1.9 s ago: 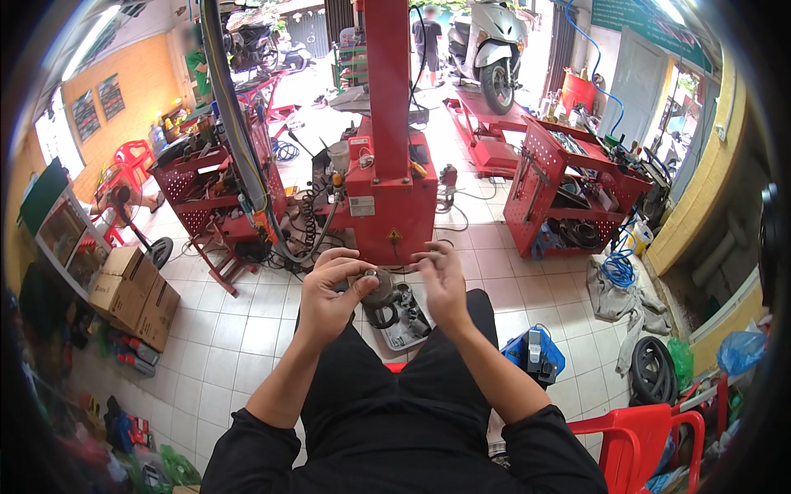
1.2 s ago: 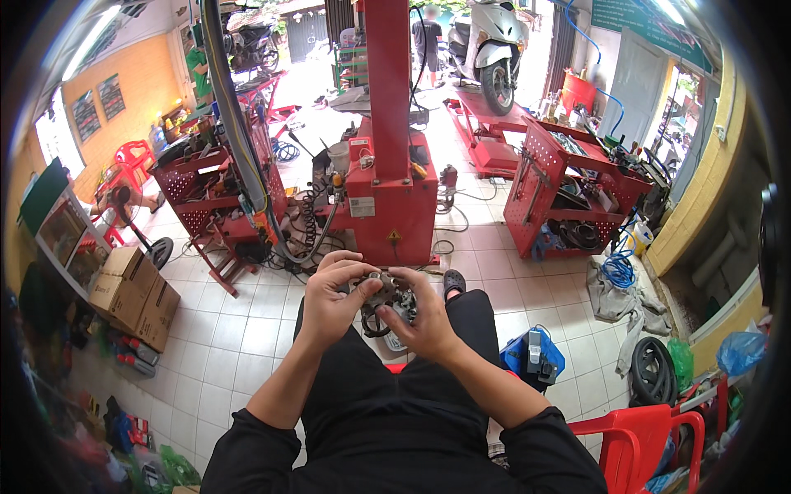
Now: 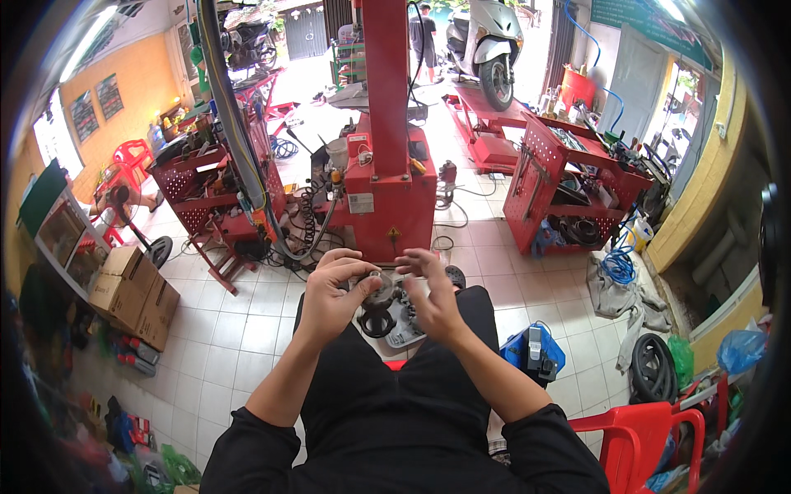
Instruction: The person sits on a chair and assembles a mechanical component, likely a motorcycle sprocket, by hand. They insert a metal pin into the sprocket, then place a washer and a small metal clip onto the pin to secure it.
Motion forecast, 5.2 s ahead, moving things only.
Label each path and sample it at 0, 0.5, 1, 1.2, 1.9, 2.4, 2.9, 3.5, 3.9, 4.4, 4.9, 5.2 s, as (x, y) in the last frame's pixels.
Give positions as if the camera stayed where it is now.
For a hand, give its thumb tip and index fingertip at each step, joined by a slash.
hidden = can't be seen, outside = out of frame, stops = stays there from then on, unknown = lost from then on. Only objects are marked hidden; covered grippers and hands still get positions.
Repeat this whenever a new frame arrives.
left hand: (379, 284)/(377, 270) (382, 285)/(381, 272) (383, 286)/(383, 272) (383, 288)/(383, 273) (383, 288)/(383, 274) (377, 284)/(376, 270) (381, 289)/(381, 274) (378, 290)/(375, 278) (378, 292)/(375, 281) (379, 290)/(378, 277) (372, 272)/(377, 265) (354, 254)/(362, 248)
right hand: (404, 277)/(410, 252) (397, 287)/(410, 252) (375, 310)/(389, 265) (374, 313)/(393, 263) (380, 305)/(394, 261) (426, 256)/(434, 238) (373, 311)/(391, 265) (398, 289)/(414, 249) (386, 298)/(393, 263) (375, 311)/(395, 264) (377, 319)/(393, 259) (385, 316)/(377, 281)

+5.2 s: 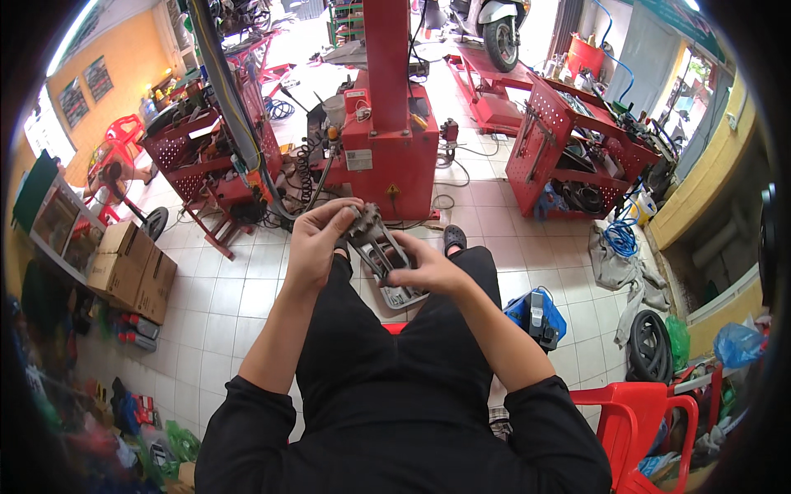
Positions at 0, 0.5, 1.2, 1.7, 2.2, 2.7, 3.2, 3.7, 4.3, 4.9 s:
metal cylindrical cage assembly with threaded rod: (378, 248) (374, 215) (439, 242) (454, 240) (452, 255) (440, 284) (435, 303) (437, 303) (421, 253) (409, 291)
left hand: (348, 210)/(358, 204) (322, 202)/(332, 194) (410, 258)/(420, 250) (420, 282)/(426, 277) (426, 284)/(421, 259) (421, 290)/(420, 269) (415, 290)/(417, 270) (413, 294)/(420, 274) (373, 240)/(378, 223) (405, 300)/(395, 266)
right hand: (383, 277)/(374, 239) (401, 251)/(415, 195) (409, 243)/(454, 185) (433, 232)/(449, 196) (423, 263)/(447, 205) (405, 290)/(441, 233) (400, 308)/(432, 252) (401, 308)/(431, 250) (391, 266)/(409, 219) (381, 311)/(391, 250)

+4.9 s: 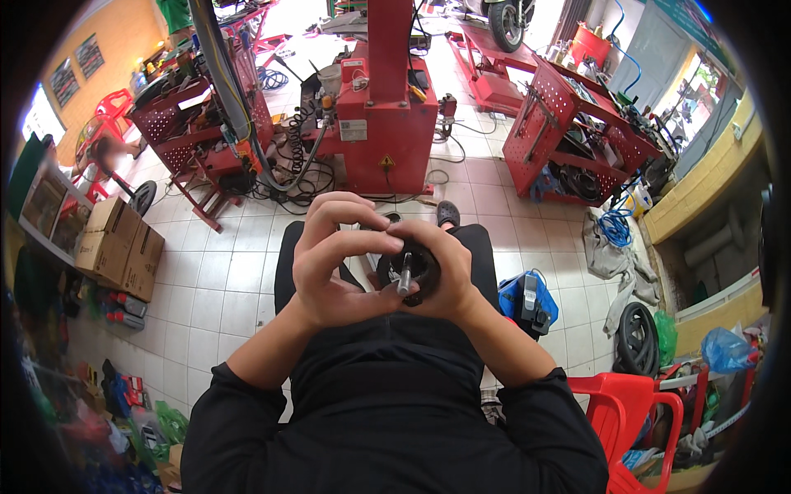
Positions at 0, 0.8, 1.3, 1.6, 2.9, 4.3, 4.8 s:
metal cylindrical cage assembly with threaded rod: (409, 270) (399, 277) (387, 268) (346, 240) (367, 237) (354, 240) (354, 242)
left hand: (405, 281)/(396, 243) (403, 280)/(404, 242) (369, 217)/(382, 226) (297, 171)/(312, 181) (324, 174)/(345, 177) (294, 165)/(349, 170) (304, 167)/(347, 170)
right hand: (377, 291)/(392, 225) (374, 309)/(408, 194) (362, 282)/(384, 190) (369, 254)/(371, 212) (396, 279)/(349, 271) (345, 299)/(346, 256) (345, 300)/(347, 256)

